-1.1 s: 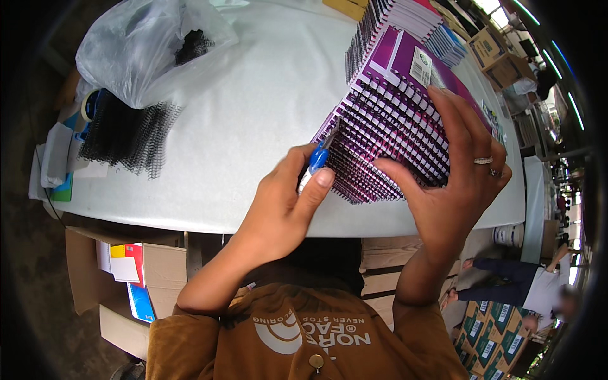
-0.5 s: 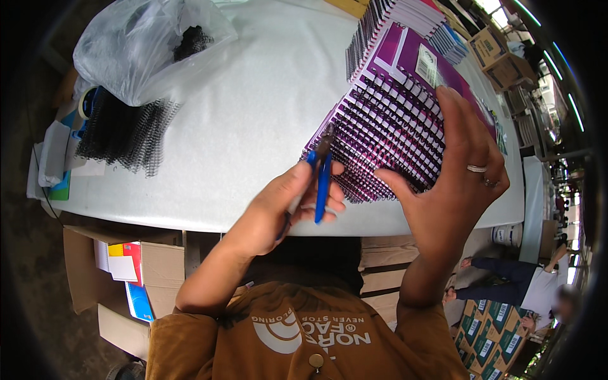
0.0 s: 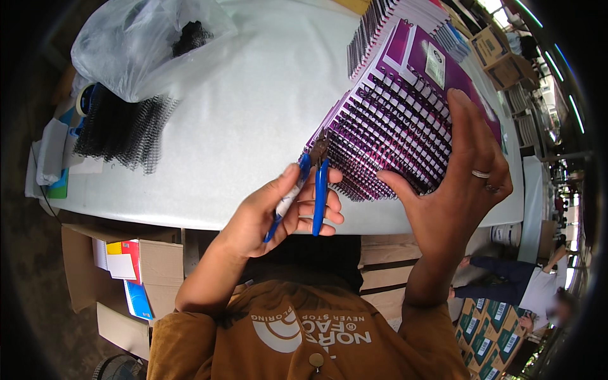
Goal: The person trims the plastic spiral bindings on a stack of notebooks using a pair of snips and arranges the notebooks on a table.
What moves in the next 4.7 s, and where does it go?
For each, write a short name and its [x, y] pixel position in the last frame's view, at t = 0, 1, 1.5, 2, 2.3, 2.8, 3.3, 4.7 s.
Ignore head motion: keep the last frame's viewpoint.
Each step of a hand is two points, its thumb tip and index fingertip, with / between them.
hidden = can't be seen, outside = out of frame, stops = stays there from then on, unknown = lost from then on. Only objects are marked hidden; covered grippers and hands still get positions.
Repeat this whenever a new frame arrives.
blue-handled snips: [310, 177] [307, 180] [305, 183] [302, 183] [305, 173] [301, 176] [301, 180] [282, 185]
left hand: [293, 160]/[334, 173] [296, 165]/[325, 183] [282, 163]/[331, 181] [284, 169]/[324, 180] [311, 184]/[303, 167] [297, 174]/[309, 173] [296, 179]/[308, 181] [269, 174]/[300, 182]

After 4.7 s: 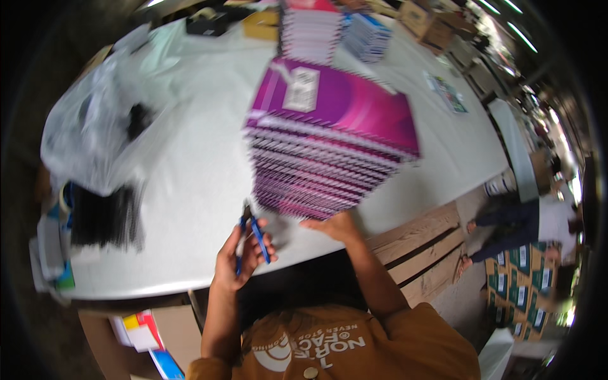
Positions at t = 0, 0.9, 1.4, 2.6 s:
left hand: [233, 226]/[263, 222] [241, 222]/[274, 222] [250, 222]/[269, 227] [248, 221]/[266, 228]

